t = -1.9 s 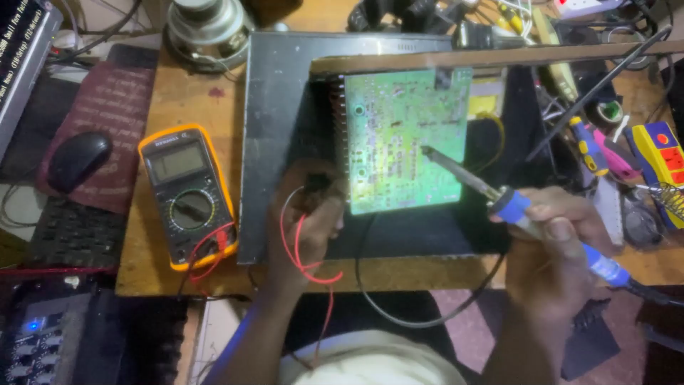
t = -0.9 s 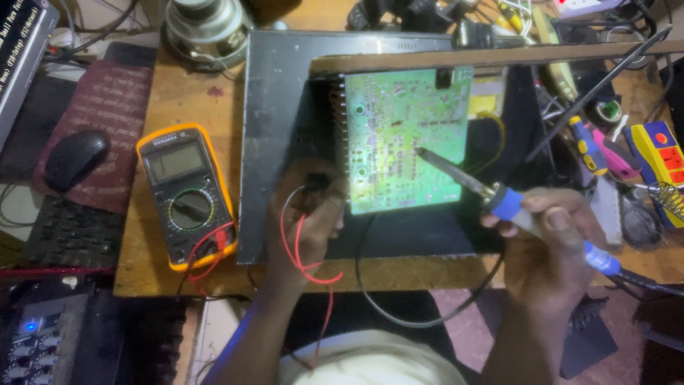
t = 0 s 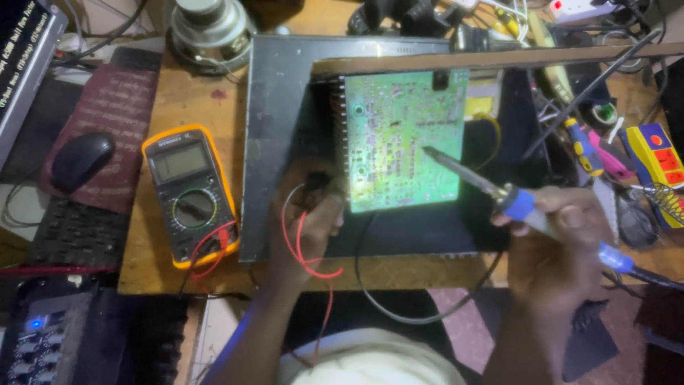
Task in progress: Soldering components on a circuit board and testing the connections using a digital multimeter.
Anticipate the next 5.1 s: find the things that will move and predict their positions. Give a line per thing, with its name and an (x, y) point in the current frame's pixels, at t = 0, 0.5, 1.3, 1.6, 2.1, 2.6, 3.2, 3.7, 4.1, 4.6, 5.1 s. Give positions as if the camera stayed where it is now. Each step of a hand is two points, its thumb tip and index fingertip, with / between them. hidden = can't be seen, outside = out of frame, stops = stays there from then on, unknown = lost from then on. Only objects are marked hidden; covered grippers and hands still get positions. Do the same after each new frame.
blue-handled soldering iron: (529, 213) (512, 212) (520, 213) (514, 216) (514, 216) (513, 217) (511, 218) (513, 221) (512, 221) (534, 220) (514, 224)
left hand: (337, 190)/(338, 181) (340, 186)/(337, 182) (341, 183)/(341, 180) (341, 182)/(335, 178) (338, 187)/(340, 200) (341, 184)/(338, 180) (339, 189)/(339, 178) (339, 186)/(340, 186) (339, 184)/(340, 177) stops
right hand: (564, 212)/(545, 207) (542, 211)/(524, 210) (549, 216)/(530, 213) (545, 216)/(527, 215) (542, 213)/(521, 217) (541, 220)/(523, 220) (537, 220)/(520, 220) (542, 223)/(522, 220) (539, 224)/(521, 224) (560, 225)/(542, 222) (543, 226)/(523, 224)

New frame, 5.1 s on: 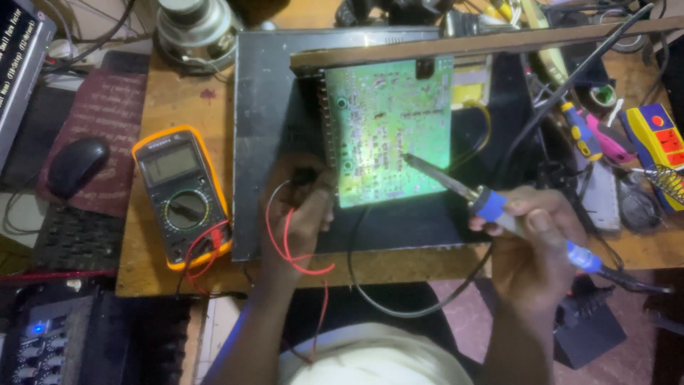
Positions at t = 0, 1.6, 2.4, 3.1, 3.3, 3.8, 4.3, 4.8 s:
blue-handled soldering iron: (502, 214) hidden (513, 255) (514, 252) stops
right hand: (532, 215)/(512, 214) (679, 284)/outside (554, 265)/(521, 241) (546, 255)/(518, 234) (546, 257)/(520, 239) (544, 256)/(520, 238) stops

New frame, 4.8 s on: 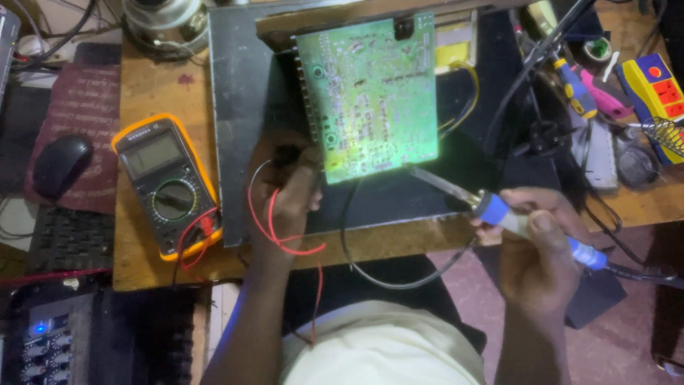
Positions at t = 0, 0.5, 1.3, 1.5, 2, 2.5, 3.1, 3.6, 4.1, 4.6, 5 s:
blue-handled soldering iron: (506, 216) (515, 184) (502, 173) (500, 174) (511, 175) (516, 168) (507, 172) (515, 180) (502, 178) (507, 180) (506, 175)
right hand: (538, 218)/(512, 199) (538, 225)/(518, 203) (529, 232)/(511, 209) (526, 234)/(510, 210) (536, 236)/(512, 213) (538, 228)/(519, 205) (534, 228)/(515, 205) (546, 225)/(525, 202) (535, 224)/(511, 199) stops

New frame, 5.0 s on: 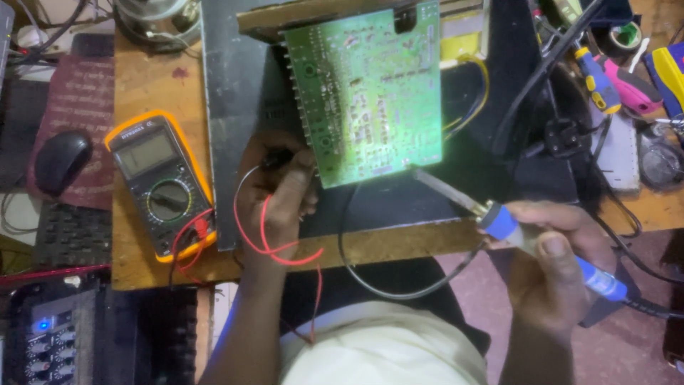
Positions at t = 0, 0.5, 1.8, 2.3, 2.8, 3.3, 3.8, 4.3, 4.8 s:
blue-handled soldering iron: (511, 229) (621, 243) outside outside outside hidden hidden hidden hidden
red test lead with clip: (268, 198) (268, 199) (275, 205) (261, 226) (338, 301) (285, 279) (357, 205) (348, 194) (349, 194)
black test lead with clip: (276, 157) (277, 158) (283, 161) (264, 185) (394, 253) (476, 163) (427, 178) (410, 174) (408, 173)
left hand: (303, 162)/(301, 155) (304, 159)/(300, 155) (312, 162)/(309, 162) (294, 178)/(302, 174) (361, 275)/(372, 233) (337, 263)/(345, 247) (373, 193)/(376, 184) (364, 178)/(373, 169) (364, 181)/(373, 172)
right hand: (548, 241)/(523, 213) (662, 247)/(647, 241) outside (580, 258)/(590, 250) (462, 282)/(424, 263) (471, 176)/(487, 165) (416, 182)/(427, 172) (407, 183)/(414, 170) (405, 179)/(413, 167)

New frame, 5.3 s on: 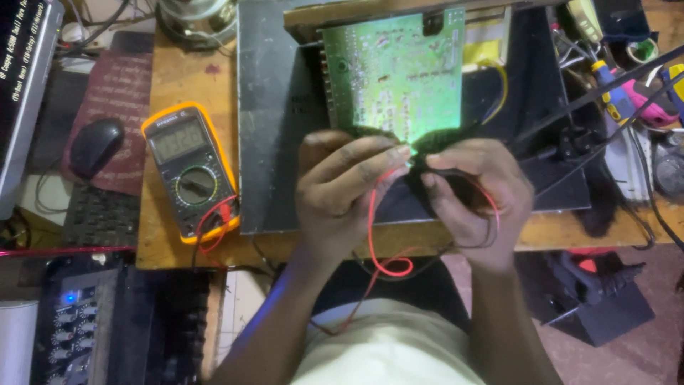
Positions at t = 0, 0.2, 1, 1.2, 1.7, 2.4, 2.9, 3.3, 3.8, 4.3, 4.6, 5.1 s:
red test lead with clip: (385, 175) (384, 177) (372, 177) (363, 178) (367, 177) (367, 178) (372, 179) (374, 181) (383, 180) (359, 182) (292, 163) (315, 195)
black test lead with clip: (429, 167) (427, 166) (421, 169) (421, 170) (416, 171) (419, 169) (420, 169) (426, 167) (429, 166) (443, 168) (471, 162) (465, 156)
left hand: (394, 168)/(406, 158) (388, 173)/(407, 159) (386, 167)/(394, 160) (384, 168)/(389, 163) (385, 166)/(391, 161) (385, 168)/(392, 165) (388, 168)/(396, 160) (393, 169)/(399, 161) (397, 171)/(407, 159) (386, 170)/(385, 161) (318, 150)/(314, 140) (341, 188)/(329, 173)
right hand: (427, 172)/(432, 165) (425, 169)/(431, 163) (414, 176)/(422, 164) (414, 178)/(422, 166) (408, 178)/(416, 167) (414, 176)/(422, 164) (416, 174)/(423, 164) (423, 174)/(429, 163) (426, 171)/(432, 164) (438, 167)/(443, 164) (462, 162)/(472, 155) (453, 165)/(477, 147)

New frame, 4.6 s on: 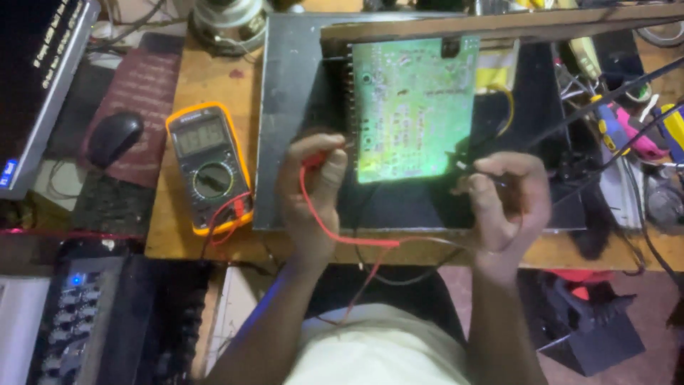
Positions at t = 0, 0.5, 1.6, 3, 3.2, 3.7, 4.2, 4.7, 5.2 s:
red test lead with clip: (314, 160) (330, 193) (354, 209) (295, 167) (309, 143) (323, 149) (325, 142) stops
black test lead with clip: (478, 173) (472, 167) (444, 174) (435, 174) (436, 175) (434, 171) stops
left hand: (340, 151)/(336, 141) (355, 189)/(344, 175) (376, 224)/(372, 201) (338, 166)/(330, 149) (343, 139)/(332, 122) (354, 146)/(349, 130) (354, 137)/(350, 124) stops
right hand: (469, 173)/(479, 167) (461, 174)/(484, 160) (438, 181)/(451, 164) (433, 184)/(449, 168) (434, 184)/(451, 167) (435, 180)/(446, 168) (435, 179)/(445, 165) stops

